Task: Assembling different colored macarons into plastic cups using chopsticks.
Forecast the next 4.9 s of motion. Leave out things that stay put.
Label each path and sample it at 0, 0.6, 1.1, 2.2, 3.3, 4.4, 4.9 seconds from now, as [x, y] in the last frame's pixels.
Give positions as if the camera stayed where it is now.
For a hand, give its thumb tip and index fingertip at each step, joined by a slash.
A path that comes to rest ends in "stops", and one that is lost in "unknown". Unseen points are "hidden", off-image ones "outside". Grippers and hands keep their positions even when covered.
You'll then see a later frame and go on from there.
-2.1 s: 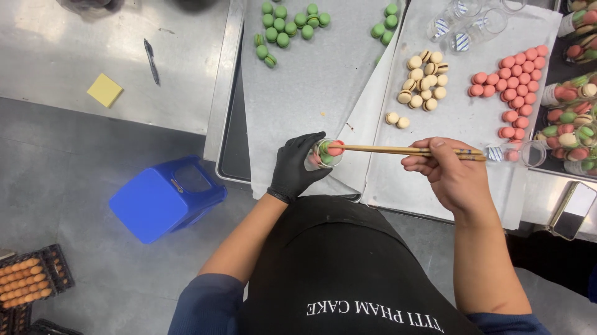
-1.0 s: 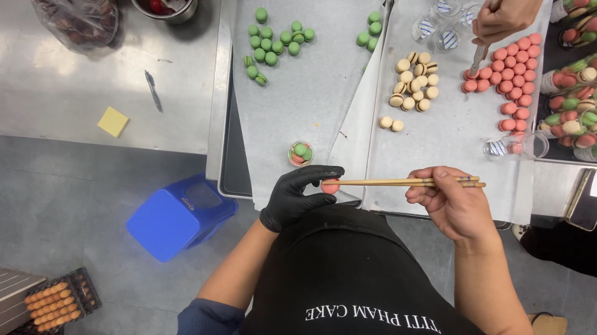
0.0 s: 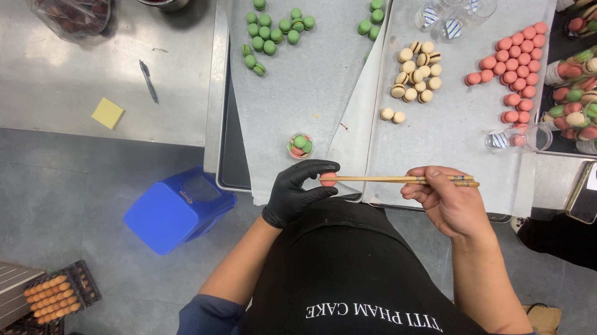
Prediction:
wooden chopsticks: [399, 180] [416, 166] [459, 159] [388, 215] [381, 208] [432, 146] [444, 143]
clear plastic cup: [300, 145] [300, 145] [298, 126] [317, 145] [326, 152] stops
pink macaron: [328, 179] [344, 160] [372, 142] [313, 157] [337, 145] [327, 159] [329, 159]
cream macaron: [399, 117] [399, 117] [399, 117] [399, 117] [399, 117] [399, 117] [415, 114]
left hand: [335, 193]/[334, 168] [316, 178]/[281, 121] [322, 134]/[292, 110] [347, 155]/[311, 126] [355, 158]/[321, 133] [340, 161]/[317, 133] [342, 162]/[320, 134]
right hand: [432, 170]/[416, 173] [451, 159]/[430, 163] [507, 158]/[484, 162] [382, 237]/[371, 214] [369, 219]/[363, 200] [432, 151]/[431, 145] [447, 147]/[444, 142]

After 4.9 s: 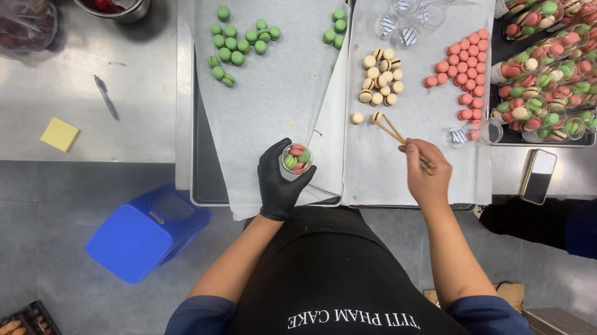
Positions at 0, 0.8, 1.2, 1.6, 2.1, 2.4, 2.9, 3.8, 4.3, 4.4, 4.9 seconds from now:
wooden chopsticks: [405, 143] [387, 182] [401, 174] [410, 175] [416, 186] [408, 188] [396, 181] [390, 181] [391, 182] [390, 182] [385, 183]
clear plastic cup: [296, 159] [295, 160] [281, 151] [277, 142] stops
cream macaron: [377, 118] [302, 158] [290, 153] [284, 146] [284, 146] [284, 146] [284, 146] hidden hidden hidden hidden
green macaron: [237, 58] [237, 58] [237, 58] [237, 58] [242, 58] [249, 68] [246, 89] [275, 146] [272, 149] stops
left hand: [312, 169]/[288, 143] [313, 164]/[287, 142] [299, 162]/[272, 135] [234, 80]/[212, 65] [244, 69]/[234, 57] [253, 79]/[240, 63] [249, 102]/[239, 91] [267, 156]/[273, 136] [267, 160]/[267, 151] [268, 156]/[266, 152] [265, 151]/[266, 142]
right hand: [408, 148]/[405, 143] [412, 184]/[394, 180] [427, 175]/[410, 172] [434, 173]/[419, 169] [438, 182]/[425, 178] [429, 183]/[415, 180] [414, 177]/[402, 175] [409, 177]/[398, 175] [409, 179]/[399, 177] [408, 178]/[397, 176] [402, 179]/[392, 177]

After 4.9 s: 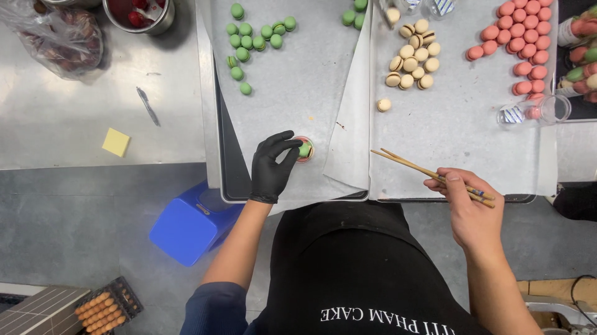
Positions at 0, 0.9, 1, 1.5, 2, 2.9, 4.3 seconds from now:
wooden chopsticks: [433, 176] [432, 153] [446, 159] [446, 159] [446, 159] [420, 160] outside
clear plastic cup: [302, 149] [369, 158] [476, 174] outside outside outside outside
clear plastic cup: [534, 112] [534, 112] [534, 112] [534, 112] [530, 116] [395, 196] [529, 159]
green macaron: [304, 149] [368, 156] [468, 172] outside outside outside outside
left hand: [298, 153]/[298, 143] [370, 169]/[353, 137] [449, 189]/[449, 150] [570, 165]/[556, 111] [537, 133]/[519, 96] [410, 189]/[376, 180] [503, 161]/[496, 135]
right hand: [450, 173]/[438, 172] [406, 191]/[414, 157] [439, 203]/[465, 155] [595, 139]/outside [580, 109]/outside [414, 171]/[413, 166] [592, 182]/outside

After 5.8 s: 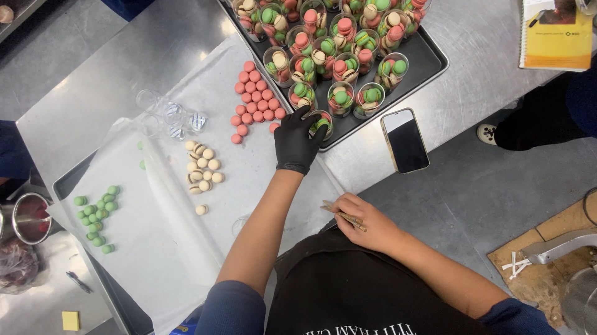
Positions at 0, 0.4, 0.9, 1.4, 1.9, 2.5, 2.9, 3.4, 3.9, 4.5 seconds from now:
wooden chopsticks: [345, 215] [346, 216] [344, 213] [335, 173] [326, 138] [320, 144] [303, 176] [277, 205] [235, 153] [228, 149]
clear plastic cup: [242, 226] [242, 226] [242, 226] [242, 226] [242, 226] [239, 221] [243, 214] [234, 220] [208, 234] [191, 238]
pink macaron: [300, 150] [300, 150] [300, 150] [300, 150] [300, 150] [297, 157] [256, 206] [245, 217] [247, 222] [235, 225]
left hand: [323, 129]/[318, 117] [322, 125]/[318, 124] [305, 131]/[304, 117] [247, 229]/[231, 216] [263, 249]/[243, 235] [283, 224]/[248, 213] [285, 212]/[258, 197] [284, 215]/[256, 198] [258, 226]/[231, 219] [249, 228]/[220, 219]
right hand: [336, 219]/[335, 214] [338, 219]/[337, 214] [336, 218]/[331, 213] [326, 172]/[327, 168] [315, 137]/[320, 140] [309, 143]/[314, 146] [295, 171]/[292, 176] [268, 209]/[270, 210] [223, 151]/[231, 154] [216, 150]/[225, 151]

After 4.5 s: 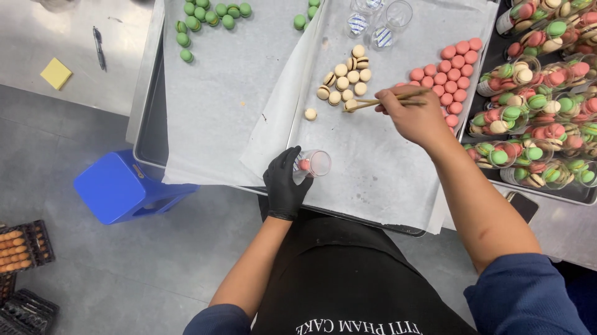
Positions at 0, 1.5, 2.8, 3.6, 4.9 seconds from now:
wooden chopsticks: [386, 101] [318, 33] [474, 208] [503, 239] [505, 247]
clear plastic cup: [312, 164] [238, 169] [401, 185] [436, 213] [394, 201]
pink macaron: [305, 165] [264, 170] [385, 176] [403, 194] [380, 187]
cream macaron: [351, 106] [254, 168] [374, 172] [394, 189] [370, 182]
green macaron: [299, 22] [299, 22] [402, 190] [399, 202] [371, 194]
left hand: [311, 178]/[298, 148] [274, 182]/[248, 156] [386, 192]/[377, 158] [402, 208]/[399, 177] [379, 201]/[370, 174]
right hand: [380, 93]/[378, 100] [315, 22]/[315, 31] [480, 200]/[459, 198] [498, 232]/[480, 228] [517, 238]/[498, 234]

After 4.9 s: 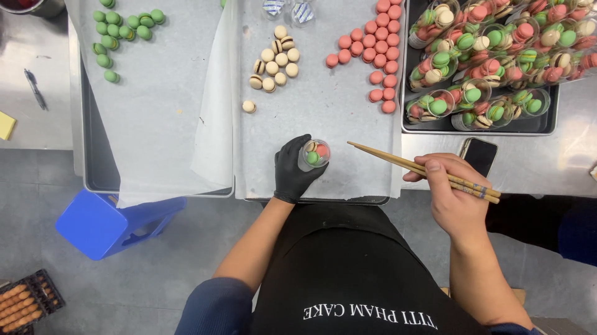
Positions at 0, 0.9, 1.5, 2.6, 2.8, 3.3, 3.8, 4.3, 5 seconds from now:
wooden chopsticks: [424, 171] [427, 168] [397, 163] [161, 69] [139, 44] [134, 34] [123, 117] [152, 162] [295, 130]
clear plastic cup: [313, 154] [314, 157] [315, 154] [166, 176] [147, 183] [134, 182] [149, 161] [182, 157] [189, 151]
pink macaron: [322, 150] [323, 151] [322, 151] [170, 165] [149, 173] [135, 174] [150, 161] hidden hidden
cream macaron: [311, 147] [312, 148] [311, 147] [159, 170] [139, 177] [127, 178] [141, 161] [172, 154] [186, 151]
green macaron: [312, 158] [315, 160] [313, 159] [173, 177] [152, 185] [138, 186] [151, 169] [179, 165] [192, 163]
green macaron: [144, 33] [144, 33] [144, 33] [144, 33] [144, 33] [159, 47] [130, 136] [163, 155] [220, 154]
left hand: [326, 164]/[307, 139] [326, 165]/[309, 140] [326, 168]/[304, 135] [185, 177]/[147, 163] [165, 185]/[127, 170] [150, 187]/[115, 171] [162, 170]/[130, 152] [191, 170]/[167, 143] [200, 169]/[191, 143]
right hand: [431, 159]/[417, 161] [436, 155]/[422, 157] [393, 156]/[390, 157] [156, 62]/[165, 70] [124, 32]/[143, 40] [116, 19]/[136, 27] [119, 94]/[128, 105] [149, 165]/[154, 167] [306, 121]/[304, 125]

